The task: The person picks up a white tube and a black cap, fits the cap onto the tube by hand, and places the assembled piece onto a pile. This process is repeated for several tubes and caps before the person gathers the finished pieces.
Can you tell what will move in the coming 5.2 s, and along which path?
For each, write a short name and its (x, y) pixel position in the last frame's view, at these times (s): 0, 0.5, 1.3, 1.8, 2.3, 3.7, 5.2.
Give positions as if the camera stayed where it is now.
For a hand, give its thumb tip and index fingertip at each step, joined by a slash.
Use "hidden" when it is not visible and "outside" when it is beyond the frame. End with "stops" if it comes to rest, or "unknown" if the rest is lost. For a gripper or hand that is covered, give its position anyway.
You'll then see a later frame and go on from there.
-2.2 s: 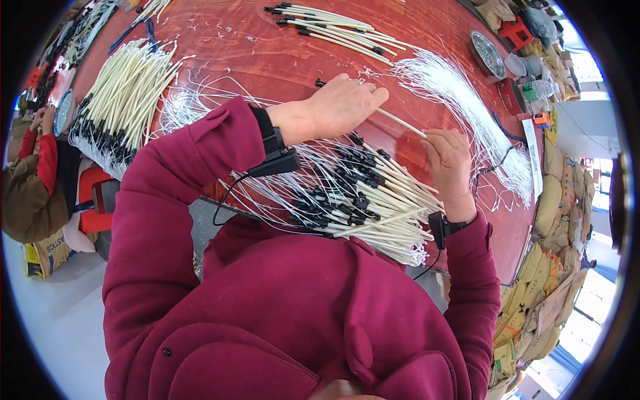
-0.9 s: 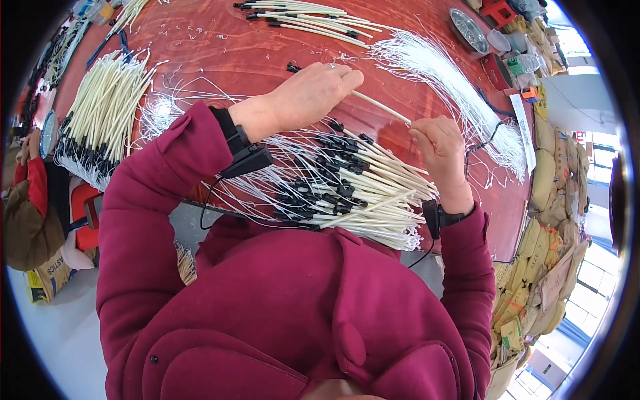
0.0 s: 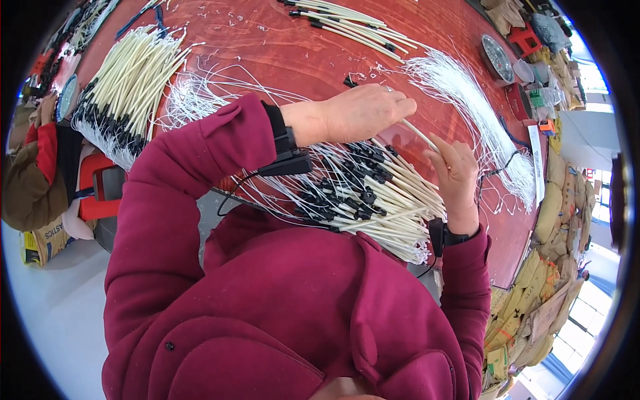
white tube with black cap: (397, 116) (394, 120) (398, 198) hidden hidden hidden hidden
thin white string: hidden hidden (442, 119) (442, 119) (449, 120) (443, 133) (387, 115)
left hand: (390, 121)/(398, 116) (347, 91)/(359, 75) (125, 66)/(128, 67) (187, 76)/(186, 58) (414, 155)/(414, 152) (418, 112)/(417, 111) (390, 32)/(387, 30)
right hand: (430, 150)/(432, 137) (436, 155)/(439, 147) (443, 226)/(449, 214) (434, 236)/(445, 209) (449, 188)/(450, 176) (461, 163)/(471, 143) (438, 176)/(445, 149)

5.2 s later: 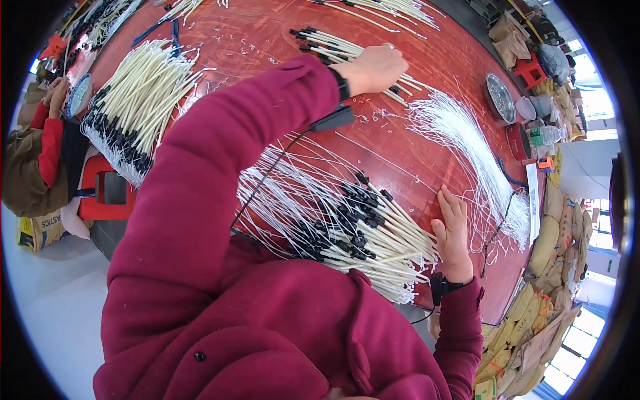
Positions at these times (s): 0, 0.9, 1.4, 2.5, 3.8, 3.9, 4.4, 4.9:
white tube with black cap: (378, 68) (444, 80) (277, 104) (281, 110) (383, 153) (383, 152) (376, 163) (367, 189)
thin white string: (385, 160) (385, 160) (385, 160) (385, 160) hidden hidden hidden (285, 153)
left hand: (398, 72)/(395, 70) (449, 85)/(449, 83) (292, 106)/(295, 101) (294, 113)/(295, 110) (348, 122)/(348, 115) (346, 120)/(345, 113) (337, 133)/(336, 124) (236, 115)/(237, 114)
right hand: (432, 220)/(442, 193) (430, 216)/(441, 193) (431, 215)/(442, 192) (422, 219)/(440, 192) (417, 188)/(422, 183) (420, 192)/(426, 189) (413, 201)/(417, 196) (424, 227)/(429, 221)

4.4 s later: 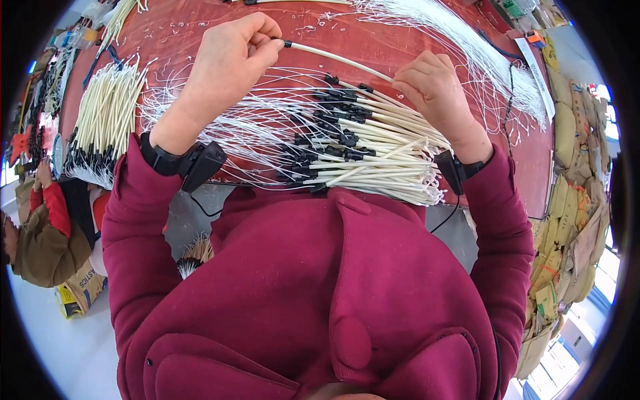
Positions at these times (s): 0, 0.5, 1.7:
white tube with black cap: (334, 57) (334, 83) hidden
left hand: (276, 43)/(273, 37) (176, 76)/(179, 77) (347, 47)/(348, 44)
right hand: (397, 86)/(399, 79) (416, 102)/(418, 92) (442, 94)/(444, 70)

